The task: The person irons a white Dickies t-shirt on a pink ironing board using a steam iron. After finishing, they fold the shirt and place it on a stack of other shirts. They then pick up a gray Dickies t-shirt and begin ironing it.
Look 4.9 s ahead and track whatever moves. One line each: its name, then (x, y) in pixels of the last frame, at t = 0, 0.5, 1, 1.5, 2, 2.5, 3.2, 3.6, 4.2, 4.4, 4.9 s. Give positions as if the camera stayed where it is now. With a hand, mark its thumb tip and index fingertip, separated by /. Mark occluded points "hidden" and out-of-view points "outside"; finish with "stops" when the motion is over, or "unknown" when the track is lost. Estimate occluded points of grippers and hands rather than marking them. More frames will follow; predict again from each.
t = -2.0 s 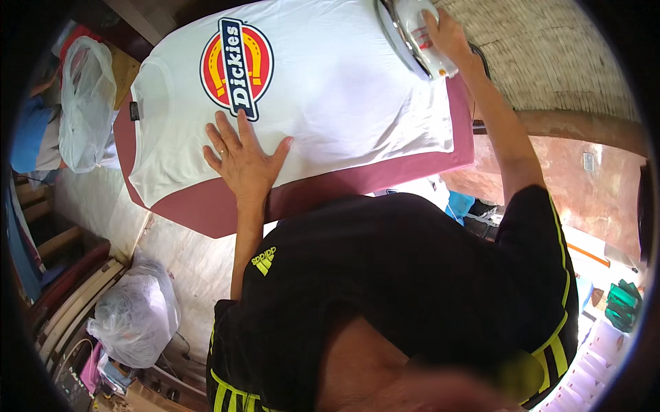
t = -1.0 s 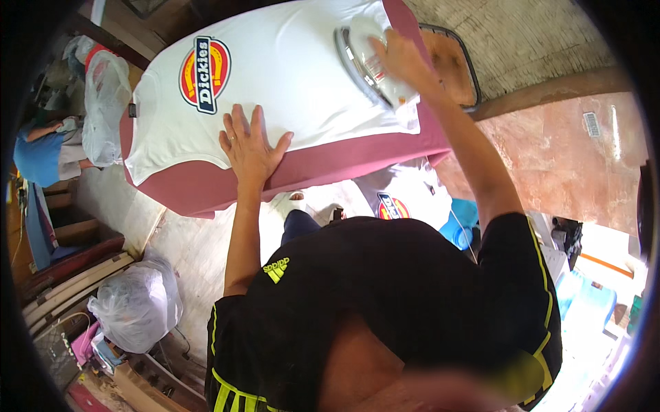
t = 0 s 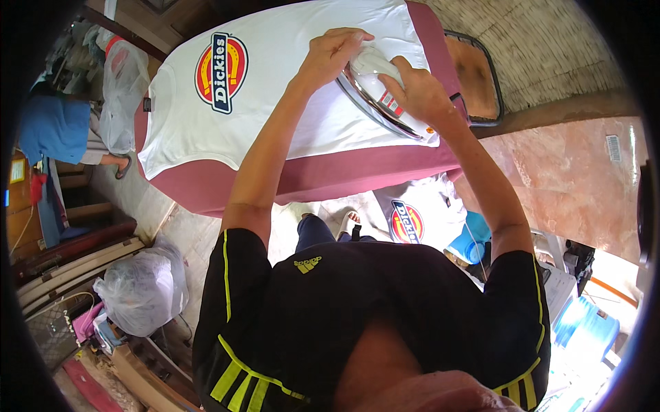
white and chrome iron: (379, 91) (381, 92) (375, 84) (375, 89) (416, 72) (323, 111) (350, 25) (395, 24) (422, 49) (385, 78) (362, 62)
left hand: (357, 36)/(367, 37) (360, 27)/(371, 43) (329, 39)/(331, 27) (348, 135)/(326, 107) (359, 141)/(335, 111) (253, 149)/(221, 140) (261, 158)/(247, 137) (256, 157)/(240, 136) (253, 149)/(240, 128) (249, 153)/(236, 133) (251, 146)/(239, 126)
right hand: (381, 78)/(394, 66) (381, 80)/(392, 67) (378, 67)/(390, 57) (372, 61)/(384, 52) (410, 25)/(425, 23) (318, 94)/(332, 80) (353, 6)/outside outside (416, 5)/(432, 2) (389, 53)/(399, 43) (335, 42)/(335, 30)

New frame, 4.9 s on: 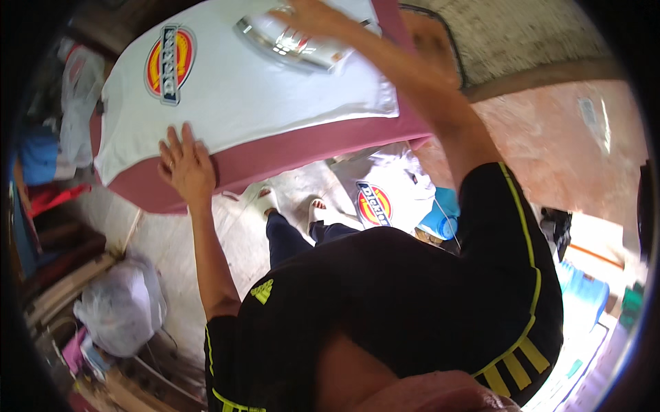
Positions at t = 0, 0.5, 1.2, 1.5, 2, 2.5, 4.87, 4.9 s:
white and chrome iron: (291, 43) (249, 72) (217, 128) (251, 39) (334, 88) (355, 21) (229, 32) (227, 38)
left hand: (192, 152)/(176, 134) (192, 154)/(172, 141) (156, 144)/(132, 138) (189, 129)/(161, 113) (249, 125)/(226, 94) (245, 127)/(221, 94) (226, 130)/(197, 106) (214, 134)/(184, 114)
right hand: (260, 28)/(260, 17) (235, 57)/(249, 41) (216, 124)/(231, 105) (244, 18)/(271, 13) (340, 68)/(359, 60) outside (200, 0)/outside (199, 5)/outside

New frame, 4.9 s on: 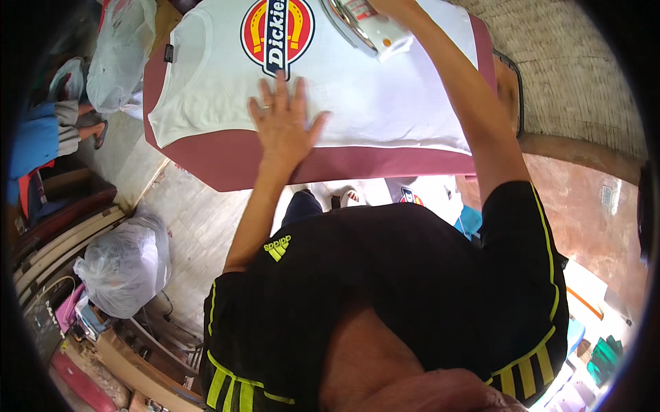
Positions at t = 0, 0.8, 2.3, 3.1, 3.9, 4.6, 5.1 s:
white and chrome iron: (366, 23) (319, 134) (222, 143) (172, 140) (356, 135) (402, 55) (471, 77)
white Dickies t-shirt: (330, 70) (323, 76) (337, 69) (339, 60) (338, 72) stops
left hand: (329, 115)/(302, 80) (171, 103)/(157, 113) (171, 113)/(157, 108) (159, 112)/(161, 114) (264, 96)/(244, 64) (337, 127)/(335, 87) (405, 149)/(406, 107)
right hand: outside (340, 114)/(349, 104) (235, 115)/(242, 96) (186, 120)/(197, 101) (374, 129)/(381, 129) (420, 31)/(427, 27) (483, 64)/(491, 58)

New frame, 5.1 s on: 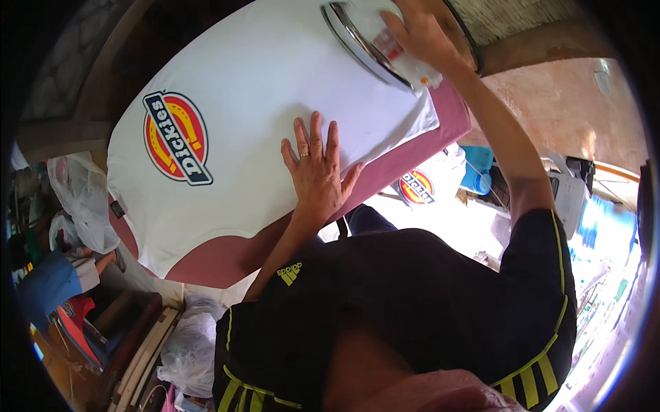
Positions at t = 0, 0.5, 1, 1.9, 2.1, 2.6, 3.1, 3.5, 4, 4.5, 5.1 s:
white and chrome iron: (378, 43) (390, 49) (404, 101) (456, 52) (456, 48) (458, 53) (465, 42) stops
white Dickies t-shirt: (263, 118) (263, 118) (263, 118) (263, 118) (271, 115) (277, 113) (264, 121) (276, 132) (267, 127) (246, 107) (255, 126)
left hand: (358, 162)/(333, 122) (361, 152)/(350, 121) (365, 149)/(334, 117) (385, 95)/(390, 82) (394, 71)/(403, 64) (404, 65)/(405, 63) (398, 62)/(400, 45) (321, 110)/(310, 91) (198, 224)/(183, 216) (168, 257)/(160, 238) (169, 282)/(167, 273)
right hand: (386, 15)/(392, 2) outside (412, 81)/(414, 61) (463, 27)/(461, 28) (460, 13)/(460, 21) (457, 14)/(456, 13) (399, 112)/(386, 107) (421, 126)/(401, 118) (435, 134)/(426, 102) (457, 82)/(445, 71) (478, 122)/(474, 117)

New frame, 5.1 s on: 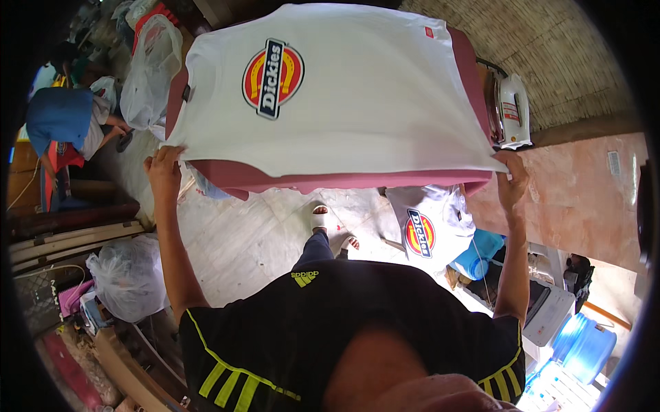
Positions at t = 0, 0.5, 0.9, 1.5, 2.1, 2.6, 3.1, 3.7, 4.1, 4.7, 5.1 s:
white and chrome iron: (509, 111) (509, 111) (509, 111) (509, 111) (509, 111) (509, 111) (504, 107) (500, 131) (454, 84) (466, 90) (444, 77)
white Dickies t-shirt: (328, 93) (329, 124) (330, 126) (337, 145) (341, 128) (344, 134) (338, 134) stops
left hand: (175, 159)/(181, 149) (202, 194)/(197, 180) (197, 71)/(180, 77) (195, 73)/(188, 70) (320, 69)/(316, 44) (375, 69)/(378, 48) (439, 63)/(438, 43) (442, 63)/(442, 43) (422, 48)/(427, 33) (397, 42)/(395, 35) (393, 36)/(390, 36)
right hand: (498, 164)/(496, 158) (468, 209)/(467, 193) (341, 42)/(340, 38) (293, 40)/(297, 38) (450, 54)/(455, 49) (448, 49)/(449, 48) (507, 81)/(516, 74) (518, 117)/(520, 114) (465, 70)/(472, 67) (475, 65)/(481, 70) (448, 64)/(454, 53)

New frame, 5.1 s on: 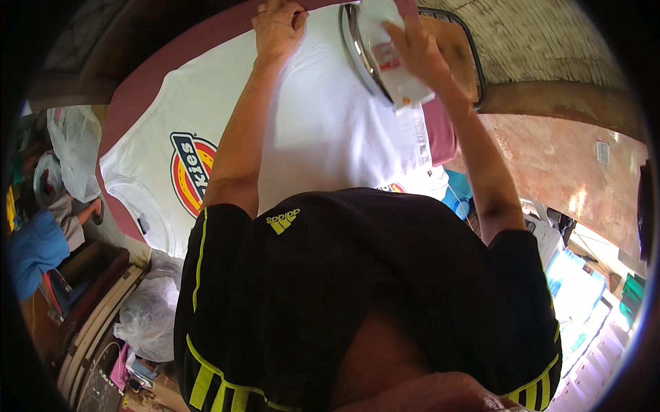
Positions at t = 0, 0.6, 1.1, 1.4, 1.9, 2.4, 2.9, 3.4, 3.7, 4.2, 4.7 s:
white and chrome iron: (379, 54) (345, 24) (343, 6) (284, 26) (232, 54) (364, 12) (414, 34) (377, 25) (303, 26) (215, 56) (146, 118)
left hand: (302, 13)/(299, 13) (194, 70)/(177, 66) (175, 77)/(166, 80) (173, 75)/(169, 76) (166, 76)/(164, 73) (163, 78)/(160, 73) (161, 81)/(161, 76) (159, 84)/(159, 78) (164, 80)/(161, 76) (114, 162)/(101, 161) (110, 156)/(109, 156)
right hand: (382, 34)/(388, 18) (345, 8)/outside outside (294, 14)/outside (207, 40)/(219, 24) outside (424, 18)/(429, 13) (384, 10)/(392, 2) (305, 9)/outside (210, 34)/(217, 18) (144, 102)/(146, 84)

